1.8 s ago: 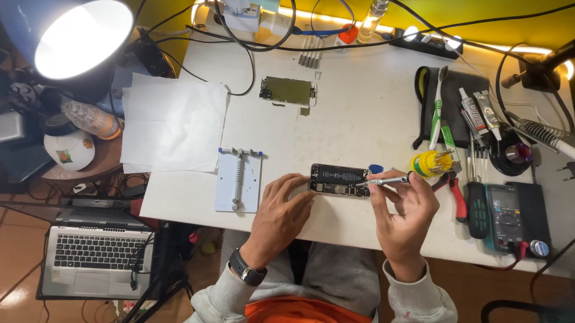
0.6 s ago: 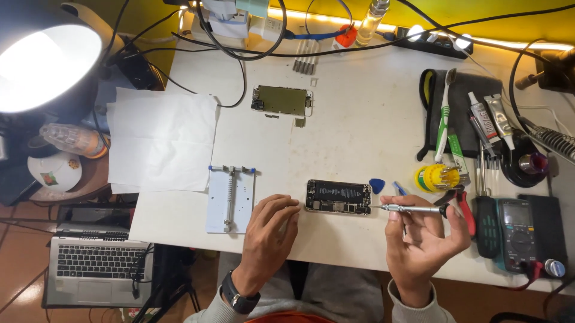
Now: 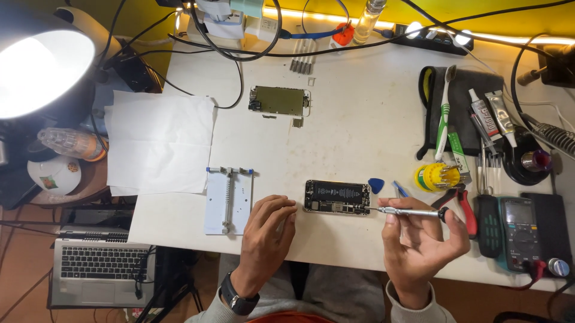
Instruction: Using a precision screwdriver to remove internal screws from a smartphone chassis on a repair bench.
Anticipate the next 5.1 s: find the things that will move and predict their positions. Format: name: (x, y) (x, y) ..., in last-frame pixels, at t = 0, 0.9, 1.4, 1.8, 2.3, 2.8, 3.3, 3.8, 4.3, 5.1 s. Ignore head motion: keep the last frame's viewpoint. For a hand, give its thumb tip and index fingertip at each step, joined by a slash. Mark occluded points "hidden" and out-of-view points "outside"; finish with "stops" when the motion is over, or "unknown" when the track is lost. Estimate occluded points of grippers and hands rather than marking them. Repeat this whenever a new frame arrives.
silver precision screwdriver: (407, 212) (338, 204) (341, 203) (343, 198) (344, 198) (369, 200) (344, 198) (331, 200) (329, 200) (321, 202)
open smartphone chassis with black battery: (337, 197) (328, 200) stops
left hand: (293, 214)/(296, 208) (299, 221)/(301, 207) (300, 222)/(301, 206) (296, 223)/(305, 206) (295, 223)/(305, 206) (297, 222)/(299, 210) (297, 223)/(306, 209) stops
right hand: (394, 217)/(442, 213) (338, 209)/(367, 203) (338, 208)/(367, 204) (339, 204)/(367, 196) (340, 204)/(370, 195) (362, 204)/(403, 198) (341, 203)/(369, 200) (330, 204)/(356, 198) (328, 205)/(352, 199) (319, 202)/(337, 201)

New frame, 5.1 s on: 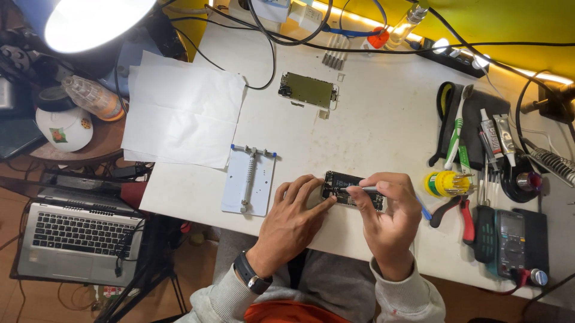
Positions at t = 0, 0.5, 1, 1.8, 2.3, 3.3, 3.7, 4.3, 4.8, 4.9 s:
silver precision screwdriver: (361, 188) (354, 181) (360, 184) (358, 180) (360, 177) (378, 183) (384, 190) (379, 196) (314, 189) (290, 188)
open smartphone chassis with black battery: (352, 190) (347, 190) (351, 190) (348, 192) (350, 193) (351, 194) (342, 196) stops
left hand: (320, 212)/(334, 197) (322, 214)/(334, 203) (322, 214)/(334, 203) (322, 216)/(331, 206) (321, 216)/(330, 206) (321, 211)/(322, 201) (322, 208)/(315, 195) (314, 206)/(312, 205) (237, 197)/(234, 198) (227, 197)/(225, 198)
right hand: (355, 189)/(382, 188) (351, 186)/(367, 167) (347, 187)/(378, 170) (358, 189)/(372, 162) (355, 186)/(379, 161) (376, 193)/(413, 168) (381, 198)/(427, 172) (375, 203)/(422, 177) (316, 196)/(352, 168) (295, 196)/(324, 166)

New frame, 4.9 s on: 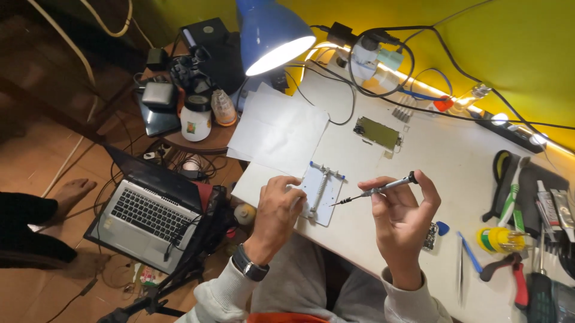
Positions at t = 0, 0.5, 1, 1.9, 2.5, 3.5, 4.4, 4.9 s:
silver precision screwdriver: (379, 189) (373, 184) (439, 211) (434, 205) (433, 204) (423, 195) stops
open smartphone chassis with black battery: (429, 235) (429, 235) (409, 220) (415, 220) (414, 220) (411, 218) stops
left hand: (303, 200)/(302, 200) (298, 198)/(298, 198) (382, 241)/(390, 224) (385, 239)/(390, 221) (385, 239)/(390, 221) (385, 238)/(392, 223) stops
right hand: (379, 198)/(413, 175) (372, 192)/(406, 172) (431, 216)/(474, 207) (427, 212)/(464, 202) (425, 211)/(460, 198) (413, 200)/(435, 182) (415, 198)/(441, 183) (421, 201)/(442, 183)

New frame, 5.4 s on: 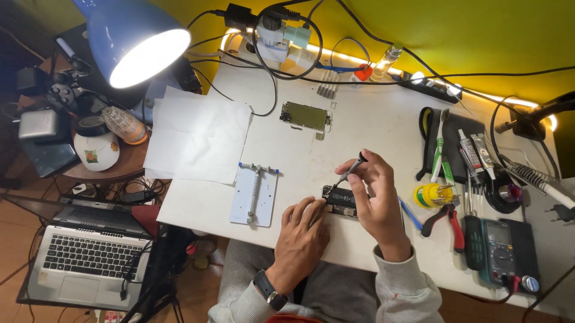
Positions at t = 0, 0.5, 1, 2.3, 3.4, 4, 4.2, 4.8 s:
silver precision screwdriver: (348, 172) (350, 171) (351, 174) (434, 193) (355, 181) stops
open smartphone chassis with black battery: (346, 201) (345, 202) (347, 202) (354, 209) (345, 204) (345, 205) (344, 205) (341, 213)
left hand: (325, 225)/(329, 206) (325, 225)/(330, 207) (324, 224)/(328, 209) (348, 217)/(344, 209) (319, 220)/(326, 207) (319, 221)/(326, 208) (320, 220)/(325, 208) (313, 213)/(312, 205)
right hand: (353, 179)/(362, 152) (340, 184)/(360, 155) (345, 181)/(363, 157) (436, 194)/(493, 168) (354, 187)/(374, 165) (353, 186)/(373, 164) (352, 187)/(371, 165) (355, 190)/(384, 165)

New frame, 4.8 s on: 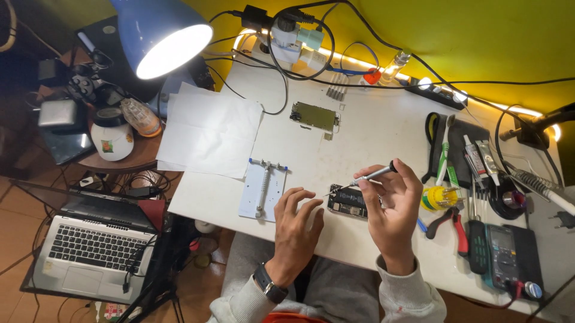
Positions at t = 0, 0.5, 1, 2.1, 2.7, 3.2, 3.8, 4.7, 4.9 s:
silver precision screwdriver: (367, 178) (287, 170) (297, 172) (394, 219) (391, 194) stops
open smartphone chassis with black battery: (351, 201) (351, 201) (351, 201) (360, 204) (348, 195) (347, 192) (339, 206) stops
left hand: (320, 209)/(320, 201) (260, 199)/(256, 196) (241, 199)/(241, 199) (332, 214)/(335, 177) (338, 240)/(335, 213) (326, 236)/(342, 231) (325, 219)/(325, 193) stops
right hand: (364, 186)/(394, 161) (295, 177)/(321, 148) (304, 178)/(330, 153) (390, 206)/(396, 195) (360, 214)/(359, 200) (342, 225)/(367, 194) (352, 211)/(356, 191) (357, 209)/(353, 200) (358, 203)/(352, 198)

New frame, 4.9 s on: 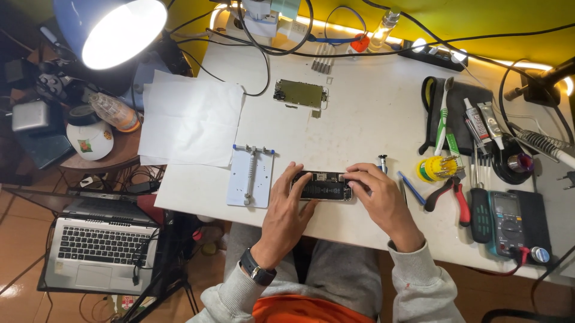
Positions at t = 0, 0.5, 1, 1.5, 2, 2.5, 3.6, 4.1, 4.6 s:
silver precision screwdriver: (384, 167) (384, 167) (384, 167) (384, 167) (385, 185) (385, 183) (408, 189) (406, 216) (416, 208)
left hand: (315, 201)/(310, 174) (316, 203)/(299, 164) (309, 198)/(299, 164) (308, 198)/(304, 176) (310, 197)/(310, 191) (312, 199)/(312, 187) (358, 227)/(353, 212) (385, 179)/(395, 186) (403, 157)/(416, 158)
right hand: (350, 181)/(344, 177) (358, 183)/(355, 181) (360, 185)/(357, 186) (358, 194)/(361, 178) (388, 198)/(392, 185) (385, 199)/(386, 187) (402, 194)/(402, 183) (399, 221)/(402, 213) (427, 233)/(428, 212)

